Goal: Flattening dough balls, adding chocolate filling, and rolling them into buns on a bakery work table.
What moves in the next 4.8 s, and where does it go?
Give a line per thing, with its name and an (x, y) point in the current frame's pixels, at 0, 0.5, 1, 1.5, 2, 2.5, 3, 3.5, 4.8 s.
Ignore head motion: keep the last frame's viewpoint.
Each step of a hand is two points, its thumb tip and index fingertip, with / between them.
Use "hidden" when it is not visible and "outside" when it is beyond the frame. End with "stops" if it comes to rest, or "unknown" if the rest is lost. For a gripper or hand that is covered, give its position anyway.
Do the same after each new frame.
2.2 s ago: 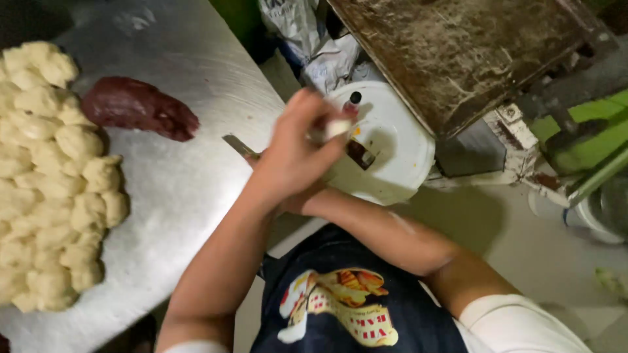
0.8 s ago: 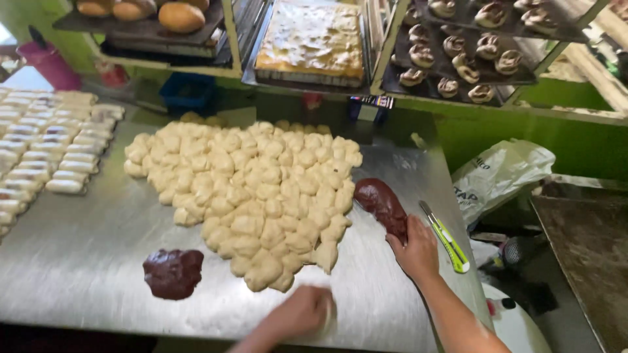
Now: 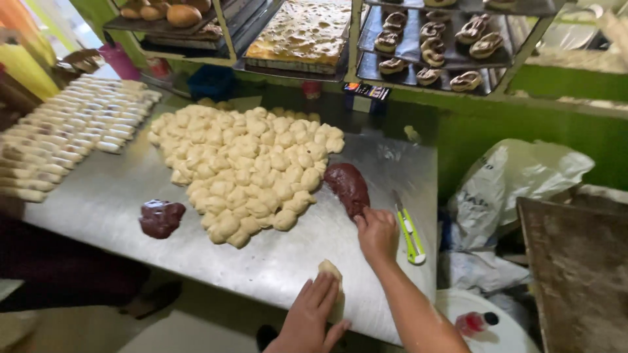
green utility knife: (409, 230) (409, 230) (409, 230) (409, 230) (409, 230) (409, 230) (409, 230) (409, 230) (317, 278)
chocolate swirl dough bun: (331, 272) (331, 274) (335, 276) (332, 268) (331, 287) (315, 291) (330, 280) (320, 292) (306, 269)
left hand: (350, 325)/(340, 283) (348, 325)/(344, 288) (326, 283)/(330, 269) (335, 287)/(336, 280) (329, 310)/(331, 279) outside/(327, 320) (328, 334)/(342, 303) (305, 311)/(307, 272) (308, 255)/(306, 264)
right hand: (358, 216)/(364, 208) (356, 240)/(360, 240) (321, 295)/(328, 273) (336, 287)/(337, 270) (338, 300)/(338, 273) (321, 279)/(336, 254) (310, 244)/(323, 226) (301, 336)/(313, 300) (325, 315)/(319, 281)

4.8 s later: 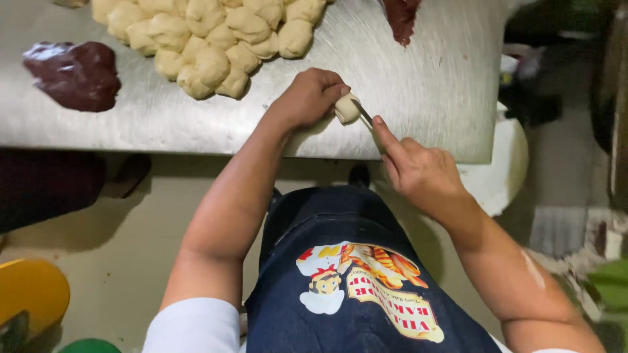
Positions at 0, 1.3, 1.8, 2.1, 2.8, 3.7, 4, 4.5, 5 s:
green utility knife: (366, 116) hidden (470, 58) outside outside stops
chocolate swirl dough bun: hidden hidden (294, 35) (317, 56) (373, 104) (369, 114) (366, 117) (373, 109) (356, 117)
left hand: (347, 88)/(343, 101) outside (321, 70)/(319, 64) (293, 43)/(292, 42) (410, 163)/(393, 119) (364, 104)/(359, 95) (349, 133)/(343, 109) (383, 159)/(373, 130) (383, 171)/(378, 152)
right hand: (387, 157)/(378, 119) (499, 190)/(499, 186) (477, 64)/(491, 21) outside (401, 94)/(404, 77) (377, 115)/(366, 86) (390, 120)/(392, 97) (390, 137)/(385, 108) (338, 120)/(362, 102)

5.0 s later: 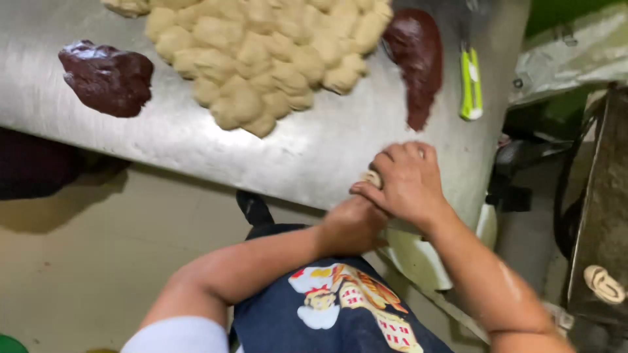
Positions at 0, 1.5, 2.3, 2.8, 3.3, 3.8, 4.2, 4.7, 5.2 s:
green utility knife: (470, 78) hidden (379, 187) (463, 237) (470, 217) (476, 199) (460, 56) (467, 88) (467, 88)
chocolate swirl dough bun: (371, 179) (367, 177) (373, 173) (393, 162) outside hidden hidden hidden hidden
chocolate swirl dough bun: hidden hidden hidden hidden hidden hidden hidden (358, 79) (369, 171)
left hand: (384, 234)/(382, 214) (360, 197)/(368, 193) (371, 157)/(374, 161) (385, 173)/(394, 157) outside (515, 134)/(538, 107) (344, 0)/outside (347, 64)/(369, 80) (387, 223)/(378, 184)
right hand: (356, 181)/(380, 169) (468, 111)/(478, 122) (395, 235)/(389, 196) (474, 275)/(479, 237) (482, 266)/(478, 265) (486, 220)/(517, 192) (453, 72)/(472, 50) (398, 98)/(439, 61) (393, 118)/(407, 113)

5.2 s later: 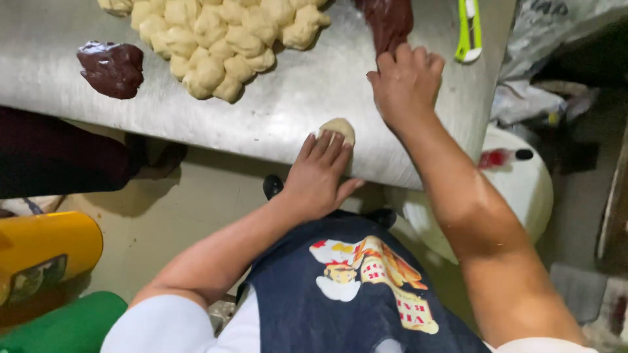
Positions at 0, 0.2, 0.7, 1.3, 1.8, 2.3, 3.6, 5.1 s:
green utility knife: (469, 27) (469, 27) (469, 27) (469, 27) (469, 27) (469, 27) (460, 13) (490, 205)
chocolate swirl dough bun: (338, 131) (344, 130) (342, 126) (341, 145) (333, 135) hidden (333, 145) outside
left hand: (361, 183)/(350, 145) (350, 156)/(341, 142) (334, 134)/(335, 115) (336, 172)/(333, 138) (315, 203)/(319, 161) (345, 198)/(354, 153) (330, 161)/(328, 158) (604, 146)/outside
right hand: (373, 78)/(386, 70) (370, 99)/(382, 97) (351, 143)/(362, 116) (346, 180)/(358, 135) (319, 191)/(329, 162) (307, 128)/(332, 118) (457, 26)/outside (487, 230)/(511, 198)

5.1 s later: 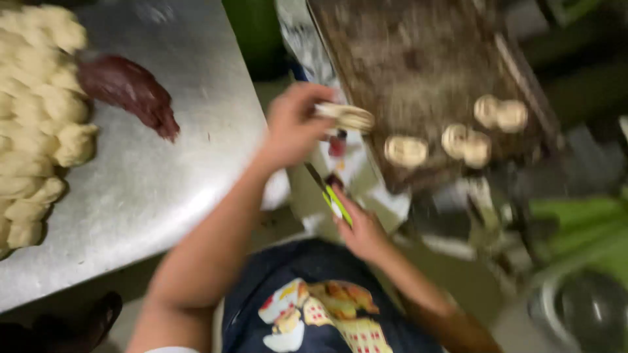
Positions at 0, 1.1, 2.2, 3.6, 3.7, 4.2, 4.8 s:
green utility knife: (333, 199) (171, 68) stops
chocolate swirl dough bun: (345, 116) (381, 119) stops
chocolate swirl dough bun: hidden (75, 170) (140, 209) (140, 218) (128, 208) (156, 204) (170, 216)
left hand: (329, 128)/(334, 104) (109, 193)/(117, 196) (142, 248)/(140, 221) (171, 283)/(151, 244) (177, 265)/(161, 230) (203, 252)/(171, 210) (139, 269)/(110, 243)
right hand: (334, 222)/(330, 188) (149, 140)/(138, 107) (109, 247)/(106, 207) (160, 262)/(154, 236) (146, 216)/(138, 188) (131, 202)/(144, 181) (182, 250)/(158, 217)

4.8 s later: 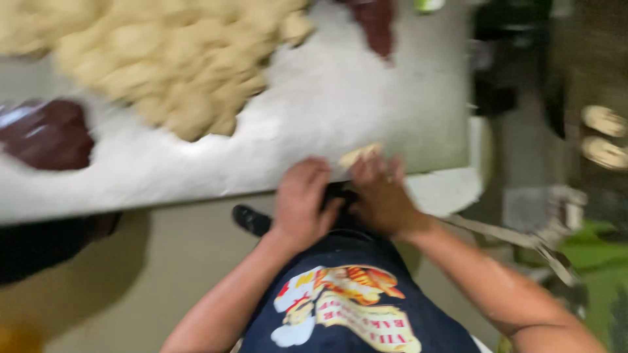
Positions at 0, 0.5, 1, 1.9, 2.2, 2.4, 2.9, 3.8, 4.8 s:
green utility knife: (429, 5) (429, 5) (419, 56) (402, 142) (420, 79) (438, 84) stops
chocolate swirl dough bun: (360, 155) (356, 148) (338, 138) (341, 144) (384, 118) (625, 94) hidden hidden hidden
left hand: (347, 202)/(338, 171) (355, 160)/(354, 152) (344, 146)/(330, 133) (338, 144)/(331, 130) (387, 127)/(378, 92) (578, 157)/(582, 68) (391, 101)/(375, 66) outside (380, 176)/(365, 137)
right hand: (355, 190)/(357, 153) (436, 18)/outside unknown

